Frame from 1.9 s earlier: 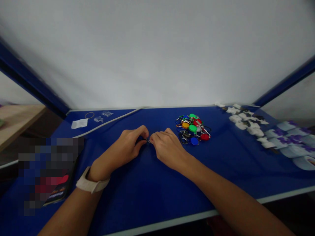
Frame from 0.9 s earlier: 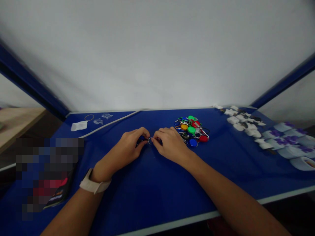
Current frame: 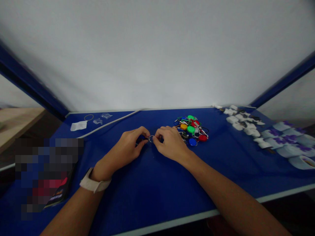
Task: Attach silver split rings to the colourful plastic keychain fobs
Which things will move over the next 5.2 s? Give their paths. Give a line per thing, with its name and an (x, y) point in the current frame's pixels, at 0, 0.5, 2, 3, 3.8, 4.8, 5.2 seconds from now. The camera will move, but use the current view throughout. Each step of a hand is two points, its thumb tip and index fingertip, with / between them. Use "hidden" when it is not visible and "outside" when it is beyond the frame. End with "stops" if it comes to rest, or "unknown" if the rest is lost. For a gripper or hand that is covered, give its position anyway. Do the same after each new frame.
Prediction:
blue round keychain fob: hidden hidden hidden (164, 130) (159, 132) (152, 138) (145, 138)
large silver split ring: (152, 139) (149, 141) (155, 132) hidden (155, 132) hidden hidden
blue carabiner clip: hidden hidden hidden hidden (167, 140) (161, 137) (154, 139)
left hand: (146, 140)/(150, 138) (147, 140)/(150, 138) (145, 140)/(150, 136) (148, 141)/(150, 131) (146, 142)/(150, 133) (149, 141)/(151, 138) (138, 136)/(144, 133)
right hand: (154, 137)/(156, 141) (151, 140)/(152, 141) (157, 131)/(160, 134) (165, 119)/(166, 123) (166, 116)/(161, 122) (163, 125)/(160, 126) (158, 137)/(156, 137)

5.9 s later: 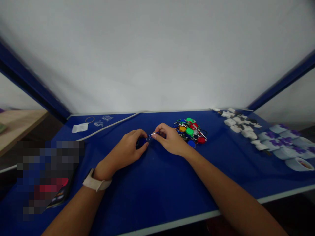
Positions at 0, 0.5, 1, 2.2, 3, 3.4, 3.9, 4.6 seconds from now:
blue round keychain fob: (146, 138) (145, 137) (144, 126) (145, 144) stops
blue carabiner clip: (154, 134) (154, 132) (155, 134) (155, 145) (151, 136) (150, 135) (151, 138) hidden
left hand: (148, 143)/(148, 139) (150, 140)/(150, 137) (145, 129)/(145, 123) (150, 148)/(153, 144) (147, 137)/(146, 139) (146, 135)/(146, 137) (147, 135)/(147, 139) (149, 137)/(149, 141)
right hand: (153, 135)/(155, 134) (155, 129)/(156, 129) (156, 129)/(157, 131) (148, 145)/(150, 145) (154, 132)/(151, 132) (152, 137)/(148, 132) (150, 139)/(153, 138) (151, 138)/(154, 140)

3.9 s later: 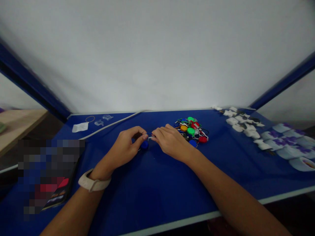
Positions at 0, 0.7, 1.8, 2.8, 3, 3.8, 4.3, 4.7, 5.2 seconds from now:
blue round keychain fob: (144, 144) (144, 145) (144, 144) (141, 133) (141, 136) stops
large silver split ring: hidden hidden hidden (150, 133) (150, 134) (149, 139) (148, 140) (151, 140) (151, 137)
small silver split ring: (149, 138) (150, 137) hidden (157, 146) stops
blue carabiner clip: (152, 138) hidden (154, 148) stops
left hand: (148, 135)/(148, 139) (150, 137)/(150, 141) (147, 148)/(147, 141) (147, 135)/(145, 128) (149, 138)/(150, 135) (148, 140)/(147, 139) (147, 140)/(147, 141) (150, 143)/(151, 143) (148, 140)/(151, 140)
right hand: (151, 138)/(154, 137) (152, 138)/(154, 139) (154, 145)/(160, 150) (154, 133)/(152, 136) (153, 134)/(153, 137) (152, 140)/(152, 144) (153, 142)/(151, 147) (154, 139)/(153, 144) (154, 136)/(155, 140)

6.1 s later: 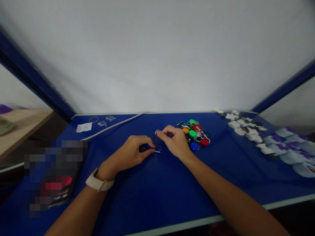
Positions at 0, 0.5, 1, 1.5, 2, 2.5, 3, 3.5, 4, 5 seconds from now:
blue round keychain fob: (146, 147) (132, 137) (118, 129) stops
large silver split ring: (157, 132) (156, 136) (153, 139) (150, 148) (132, 169) stops
small silver split ring: (159, 148) (159, 148) hidden hidden hidden (154, 153) (148, 165) stops
blue carabiner clip: (157, 151) (157, 151) (157, 151) (157, 151) (157, 151) (157, 151) (160, 131) (153, 147) (136, 134) hidden
left hand: (153, 148)/(154, 149) (137, 135)/(138, 132) (152, 140)/(153, 136) (148, 147)/(151, 146) (148, 145)/(142, 152) (145, 147)/(153, 147) (145, 148)/(152, 152) (152, 150)/(156, 143) (137, 136)/(135, 132) (137, 135)/(139, 132)
right hand: (157, 132)/(161, 139) (156, 135)/(160, 140) (154, 139)/(158, 143) (156, 138)/(157, 142) (156, 144)/(159, 144) (157, 154)/(160, 152) (159, 134)/(163, 137) (154, 150)/(156, 149) (160, 137)/(160, 138) (182, 132)/(181, 127)

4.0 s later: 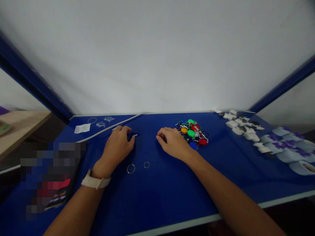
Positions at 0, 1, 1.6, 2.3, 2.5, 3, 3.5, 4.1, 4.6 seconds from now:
blue carabiner clip: (134, 134) hidden (123, 128) stops
orange round keychain fob: (184, 130) hidden (171, 121) (150, 133) (149, 132) (148, 133) (146, 132) (135, 121) (138, 126)
orange carabiner clip: hidden hidden (169, 127) (155, 132) (154, 132) (154, 130) (155, 132) (160, 129) (153, 147)
small silver split ring: hidden hidden hidden hidden hidden (154, 135) (153, 136) (142, 127) (145, 131)
left hand: (135, 136)/(133, 132) (136, 135)/(138, 132) (141, 136)/(143, 131) (152, 138)/(153, 134) (151, 137)/(150, 134) (151, 139)/(148, 131) (151, 138)/(151, 129) (137, 123)/(136, 115) (141, 127)/(141, 121)
right hand: (158, 137)/(158, 138) (180, 132)/(179, 127) (174, 121)/(171, 116) (153, 137)/(152, 128) (150, 141)/(148, 134) (154, 135)/(152, 132) (156, 134)/(152, 133) (161, 129)/(159, 129) (154, 145)/(152, 147)

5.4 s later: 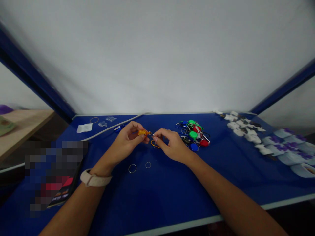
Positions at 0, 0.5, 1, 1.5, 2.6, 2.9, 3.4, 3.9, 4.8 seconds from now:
orange round keychain fob: (143, 132) (143, 139) (141, 138) (142, 140) (143, 139) (143, 139) (143, 139) (143, 139) (135, 134)
small silver split ring: (152, 134) (151, 139) (150, 140) (152, 142) (154, 140) (153, 140) (154, 140) (153, 141) (150, 146)
left hand: (149, 136)/(144, 132) (151, 140)/(149, 142) (149, 139)/(148, 141) (150, 139)/(151, 142) (152, 140)/(152, 143) (151, 140)/(152, 143) (151, 140)/(152, 143) (152, 140)/(153, 143) (143, 134)/(144, 135)
right hand: (154, 138)/(154, 141) (155, 138)/(154, 141) (153, 142)/(152, 145) (155, 141)/(154, 144) (156, 139)/(156, 141) (155, 140)/(155, 139) (155, 138)/(157, 142) (154, 140)/(157, 143) (150, 146)/(155, 150)

